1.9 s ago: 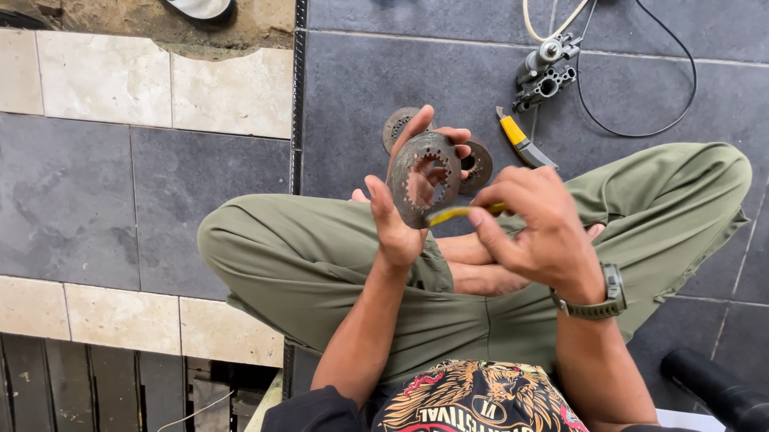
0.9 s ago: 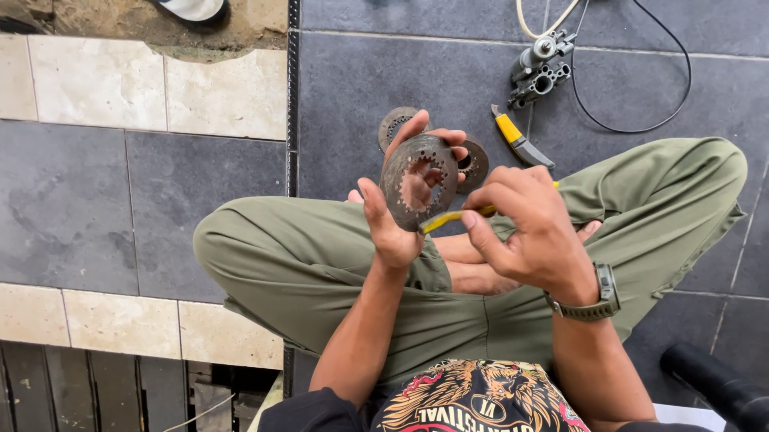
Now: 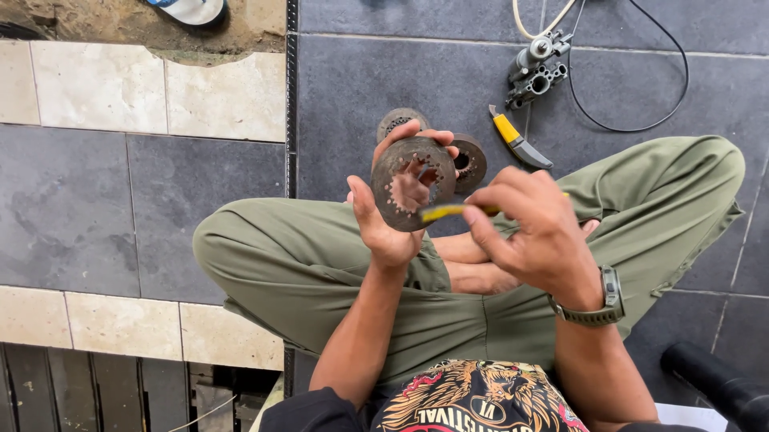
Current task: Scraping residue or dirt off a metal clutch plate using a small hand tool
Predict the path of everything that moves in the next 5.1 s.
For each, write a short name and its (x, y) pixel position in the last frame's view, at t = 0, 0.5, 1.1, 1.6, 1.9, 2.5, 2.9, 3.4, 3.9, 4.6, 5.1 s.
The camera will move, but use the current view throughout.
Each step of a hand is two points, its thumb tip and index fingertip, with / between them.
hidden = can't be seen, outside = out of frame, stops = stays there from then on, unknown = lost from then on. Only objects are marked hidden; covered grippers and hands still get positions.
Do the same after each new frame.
toothed metal clutch plate: (413, 184) (406, 182) (399, 177) (406, 182) (411, 182) (411, 183) (421, 182) (431, 188) (423, 186) (426, 190) (435, 192)
small yellow wire brush: (493, 208) (506, 187) (474, 224) (470, 235) (466, 227) (469, 235) (477, 219) (491, 212) (490, 231) (496, 221) (490, 208)
left hand: (349, 180)/(410, 127) (341, 180)/(403, 126) (339, 180)/(395, 122) (344, 184)/(398, 123) (351, 184)/(404, 122) (352, 179)/(412, 123) (363, 177)/(423, 124) (371, 175)/(434, 127) (365, 173)/(429, 127) (364, 175)/(430, 126) (372, 176)/(439, 132)
right hand: (473, 216)/(473, 206) (483, 197)/(482, 188) (461, 215)/(452, 193) (450, 212)/(450, 200) (453, 205)/(450, 191) (457, 207)/(453, 197) (465, 196)/(456, 190) (475, 189)/(463, 184) (475, 203)/(466, 198) (477, 193)/(466, 186) (468, 191)/(458, 183)

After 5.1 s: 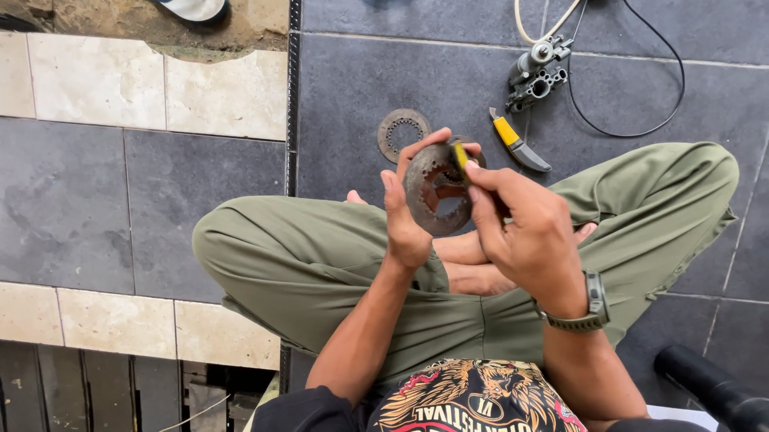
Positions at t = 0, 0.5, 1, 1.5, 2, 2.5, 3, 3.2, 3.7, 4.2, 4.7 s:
small yellow wire brush: (495, 206) (507, 198) (537, 187) (523, 185) (515, 191) (510, 198) (509, 200) (510, 194) (502, 204) (498, 211) (496, 219)
left hand: (378, 172)/(445, 130) (394, 173)/(460, 135) (386, 165)/(463, 133) (398, 166)/(469, 133) (408, 167)/(468, 133) (414, 169)/(470, 136) (422, 167)/(477, 141) (423, 166)/(474, 140) (424, 162)/(477, 139) (420, 161)/(474, 137) (398, 155)/(455, 132)
right hand: (473, 189)/(463, 181) (482, 181)/(467, 170) (499, 179)/(492, 170) (485, 176)/(476, 168) (476, 181)/(468, 174) (466, 187)/(458, 188) (465, 202)/(457, 187) (464, 201)/(458, 183) (459, 208)/(454, 193) (457, 213)/(448, 197) (456, 226)/(448, 212)

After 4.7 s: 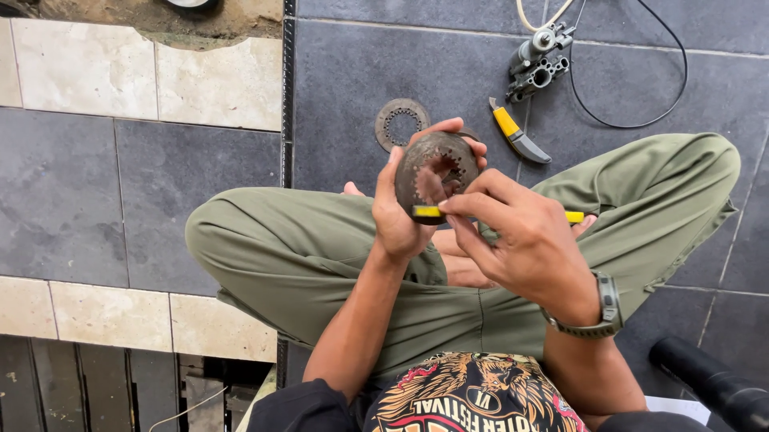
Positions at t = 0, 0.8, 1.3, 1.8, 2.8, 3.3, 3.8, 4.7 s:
toothed metal clutch plate: (436, 178) (419, 176) (418, 177) (416, 176) (418, 175) stops
small yellow wire brush: (497, 214) (520, 208) (489, 220) (480, 237) (477, 227) (481, 231) (485, 216) (521, 172)
left hand: (397, 147)/(455, 123) (364, 159)/(421, 116) (373, 169)/(417, 121) (373, 172)/(412, 122) (369, 165)/(415, 118) (372, 169)/(417, 119) (379, 169)/(426, 121) (368, 149)/(430, 119)
right hand: (456, 221)/(448, 206) (480, 211)/(477, 198) (471, 206)/(475, 196) (464, 212)/(472, 206) (468, 205)/(471, 196) (471, 211)/(474, 202) (475, 200)/(477, 188) (492, 192)/(490, 175)

